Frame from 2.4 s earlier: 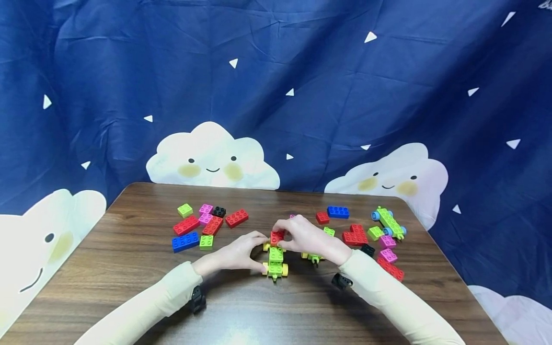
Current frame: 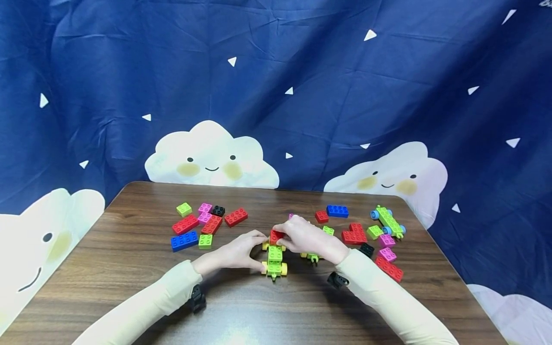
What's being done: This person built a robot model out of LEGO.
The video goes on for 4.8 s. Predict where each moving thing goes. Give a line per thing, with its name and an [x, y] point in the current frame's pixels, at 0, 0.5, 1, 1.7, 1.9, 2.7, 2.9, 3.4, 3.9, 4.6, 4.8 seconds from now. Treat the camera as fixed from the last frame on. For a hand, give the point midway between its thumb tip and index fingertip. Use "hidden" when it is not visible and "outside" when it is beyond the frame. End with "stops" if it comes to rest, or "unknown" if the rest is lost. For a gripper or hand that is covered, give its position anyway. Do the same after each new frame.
right hand: [282, 239] [281, 241] [282, 237] [285, 238] [285, 238] [286, 238] [286, 238] [286, 238] [293, 230] [316, 231] [317, 232]

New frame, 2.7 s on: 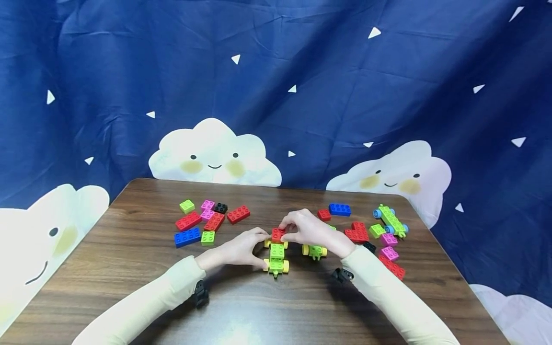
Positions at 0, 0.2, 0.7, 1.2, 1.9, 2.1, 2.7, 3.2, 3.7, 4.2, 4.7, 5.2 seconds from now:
small red square brick: [278, 234] [278, 234] [278, 234] [279, 234] [279, 234] [279, 234] [279, 234] [279, 234] [278, 234] [278, 230] [277, 224] [277, 219]
green yellow-wheeled car base with green brick: [277, 258] [276, 257] [276, 258] [277, 257] [277, 257] [277, 257] [277, 257] [277, 257] [277, 256] [277, 252] [276, 244] [276, 238]
left hand: [277, 252] [277, 251] [276, 252] [276, 251] [278, 251] [277, 251] [277, 249] [280, 241] [283, 239] [282, 235] [281, 228] [281, 223]
right hand: [288, 235] [288, 235] [288, 236] [295, 228] [318, 229] [319, 230] [319, 232] [318, 235] [320, 236] [318, 239] [312, 244] [311, 247]

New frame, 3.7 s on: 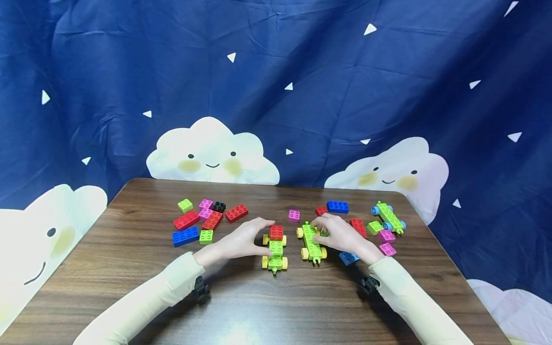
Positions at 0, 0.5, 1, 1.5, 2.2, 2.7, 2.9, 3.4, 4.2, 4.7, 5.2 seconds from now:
small red square brick: [276, 232] [276, 228] [275, 222] [275, 217] [275, 212] [275, 210] [276, 210] [275, 209] [275, 206] stops
green yellow-wheeled car base with green brick: [275, 254] [275, 249] [275, 242] [274, 236] [274, 231] [274, 230] [275, 230] [275, 229] [273, 225] stops
green yellow-wheeled car base: [311, 242] [311, 243] [309, 247] [309, 252] [306, 253] [301, 256] [302, 255] [301, 260] [294, 261] stops
left hand: [281, 237] [280, 233] [279, 226] [279, 221] [278, 216] [278, 215] [279, 214] [279, 214] [278, 210] stops
right hand: [318, 233] [316, 236] [310, 241] [309, 244] [309, 252] [310, 253] [315, 252] [311, 247] [304, 247] stops

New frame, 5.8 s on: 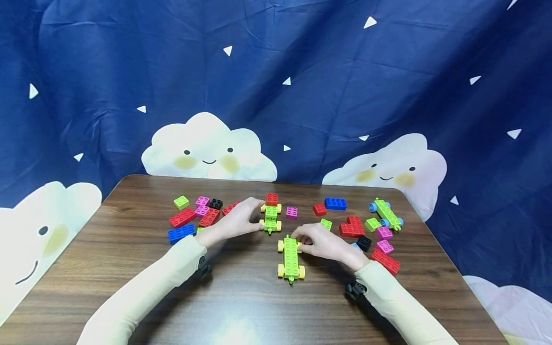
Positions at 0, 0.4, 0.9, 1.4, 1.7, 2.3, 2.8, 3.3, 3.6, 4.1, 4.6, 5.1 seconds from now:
small pink square brick: [292, 212] [292, 212] [292, 212] [292, 212] [292, 212] [292, 212] [291, 212] [294, 213] [295, 216] [292, 227] [286, 238] [284, 244]
left hand: [271, 214] [274, 236] [282, 246] stops
right hand: [301, 243] [299, 243] [296, 244] [297, 247] [296, 246] [304, 222] [299, 211] [301, 213] [303, 216] [300, 227] [294, 239] [291, 243]

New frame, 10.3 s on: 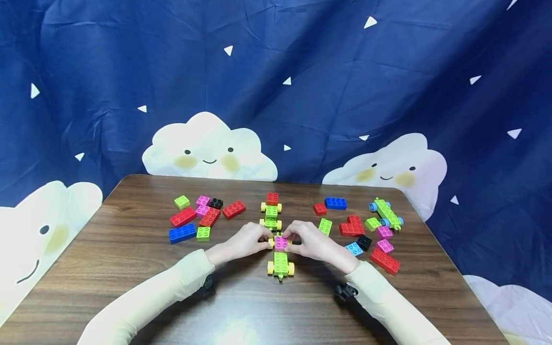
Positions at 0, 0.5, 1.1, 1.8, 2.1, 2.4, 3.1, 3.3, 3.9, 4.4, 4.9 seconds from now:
long lime green brick: [324, 227] [324, 227] [324, 227] [322, 230] [321, 229] [321, 230] [307, 233] [302, 236] [291, 245] [287, 248] [285, 249]
right hand: [290, 244] [294, 240] [328, 224] [328, 229] [326, 230] [326, 230] [313, 233] [308, 236] [297, 246] [292, 248] [290, 249]

